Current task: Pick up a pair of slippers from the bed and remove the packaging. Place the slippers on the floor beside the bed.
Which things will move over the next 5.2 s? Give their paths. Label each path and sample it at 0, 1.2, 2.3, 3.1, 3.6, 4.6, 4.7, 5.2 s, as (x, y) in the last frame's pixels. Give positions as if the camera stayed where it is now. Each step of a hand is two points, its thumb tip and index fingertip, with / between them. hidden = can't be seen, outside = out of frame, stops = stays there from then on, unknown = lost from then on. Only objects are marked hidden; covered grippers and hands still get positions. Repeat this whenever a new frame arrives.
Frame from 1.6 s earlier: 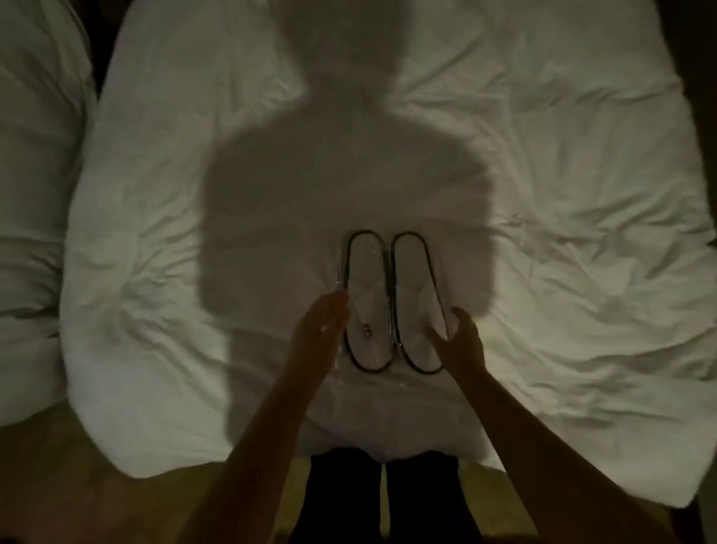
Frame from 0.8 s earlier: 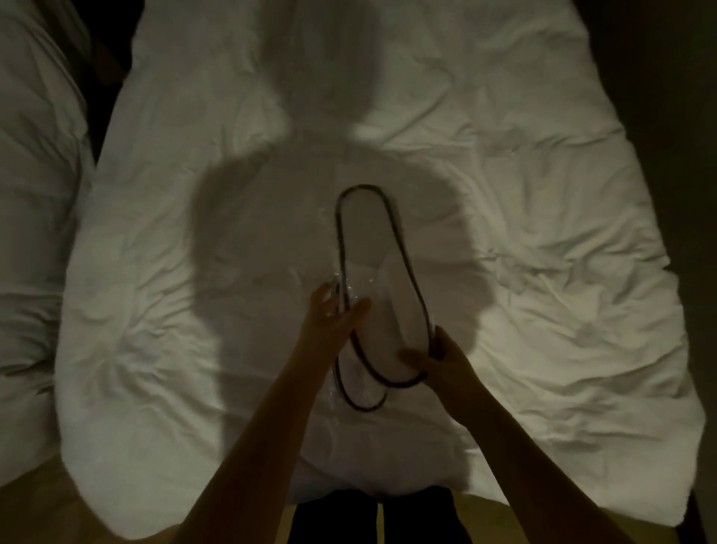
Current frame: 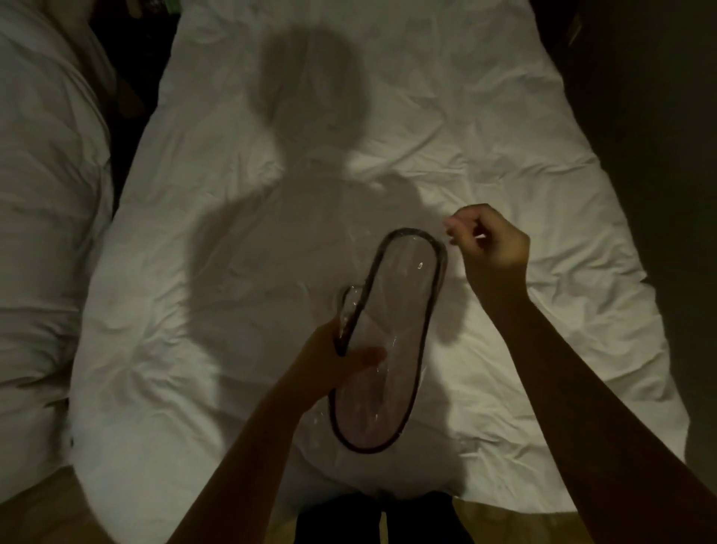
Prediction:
white slipper with dark trim: (388, 340) (439, 251) (457, 305) outside outside (620, 388) (596, 391) (549, 392)
white slipper with dark trim: hidden hidden hidden outside outside (655, 385) (629, 388) (574, 390)
clear plastic wrapper: (389, 334) (391, 318) hidden (420, 351) stops
left hand: (387, 350)/(380, 325) (366, 369)/(367, 345) (377, 300)/(378, 294) outside outside (623, 386)/(600, 385) (598, 388)/(578, 392) (549, 395)/(539, 395)
right hand: (450, 217)/(454, 222) (459, 210)/(463, 220) (469, 271)/(487, 257) outside outside (661, 375)/(653, 373) (634, 378)/(627, 375) (581, 387)/(579, 385)

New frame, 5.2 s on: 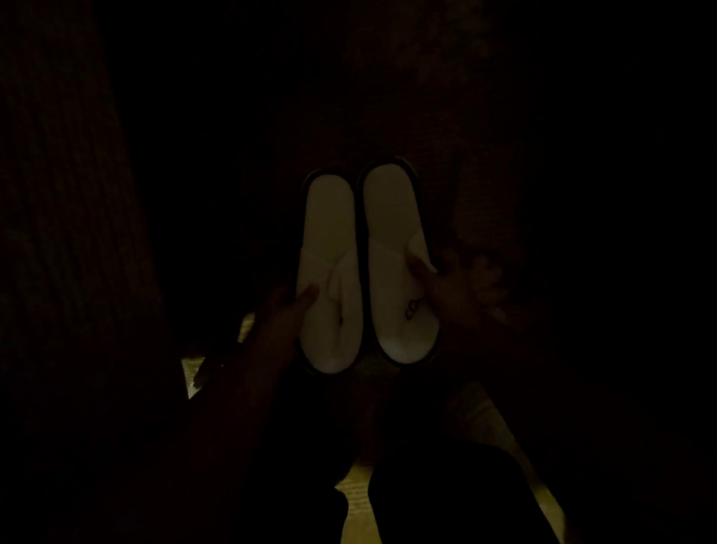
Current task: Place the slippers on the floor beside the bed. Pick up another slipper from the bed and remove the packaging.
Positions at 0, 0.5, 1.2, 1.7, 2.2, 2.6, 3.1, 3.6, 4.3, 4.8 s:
left hand: (318, 285)/(314, 281) (310, 266)/(265, 246) unknown
right hand: (413, 255)/(419, 246) (390, 264)/(448, 244) unknown

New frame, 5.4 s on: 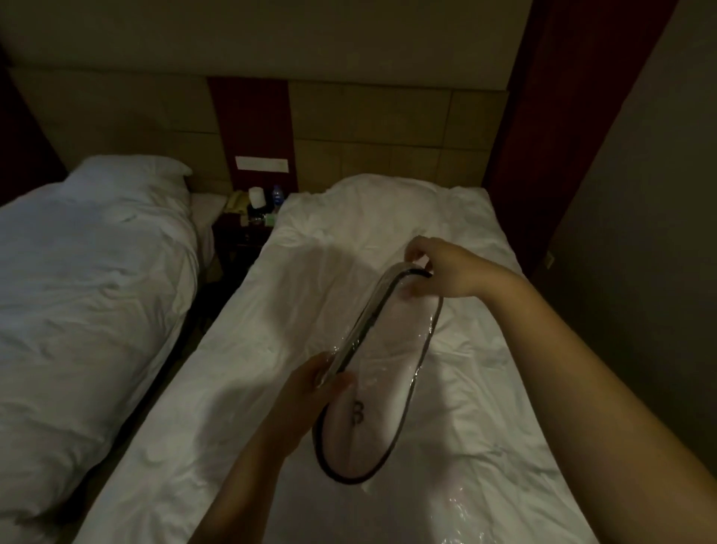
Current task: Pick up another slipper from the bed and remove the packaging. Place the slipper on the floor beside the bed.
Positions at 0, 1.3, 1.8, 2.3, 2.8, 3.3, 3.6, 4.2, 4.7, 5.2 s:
white slipper with dark trim: (376, 374) (415, 349) (423, 411) (405, 479) (373, 450) (373, 421) (321, 439) (89, 531) (4, 456) outside
white slipper with dark trim: hidden hidden hidden hidden hidden (414, 389) (361, 414) (193, 508) (104, 427) outside
clear plastic wrapper: (376, 370) (384, 466) outside outside outside outside outside outside hidden hidden
left hand: (353, 371)/(357, 362) (361, 504)/(349, 448) (332, 525)/(334, 524) (364, 460)/(372, 460) (356, 434)/(351, 423) (352, 419)/(359, 428) (288, 436)/(293, 436) (37, 522)/(33, 525) outside outside
right hand: (404, 294)/(404, 265) (411, 324)/(412, 316) (421, 384)/(428, 374) (401, 439)/(408, 430) (407, 412)/(379, 424) (430, 387)/(378, 407) (372, 410)/(334, 423) (194, 495)/(205, 477) (99, 408)/(119, 408) outside

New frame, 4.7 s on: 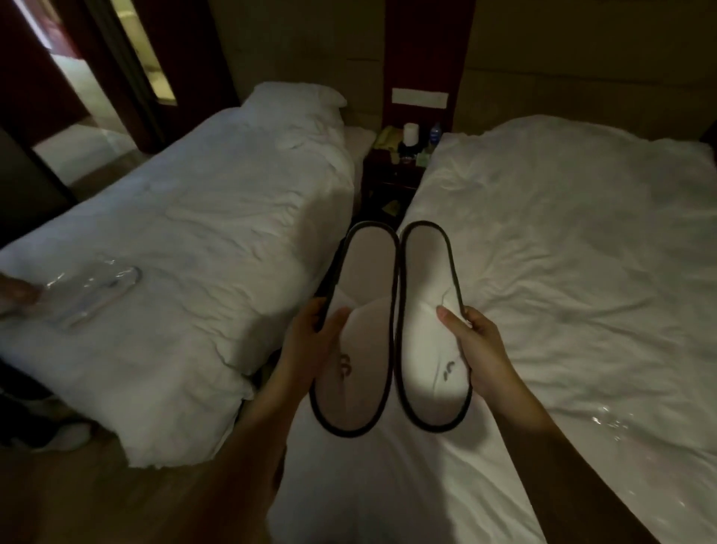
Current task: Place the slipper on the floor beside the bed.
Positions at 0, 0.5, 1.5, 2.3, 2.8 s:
white slipper with dark trim: (358, 329) (219, 306) (264, 414) (297, 440) (301, 443)
white slipper with dark trim: (432, 325) (277, 312) (291, 424) (320, 451) (330, 458)
left hand: (346, 307)/(345, 307) (211, 288)/(215, 290) (258, 404)/(257, 403) (292, 436)/(290, 430) (295, 439)/(292, 433)
right hand: (436, 308)/(436, 312) (281, 295)/(284, 305) (294, 418)/(300, 420) (321, 443)/(339, 449) (331, 451)/(335, 459)

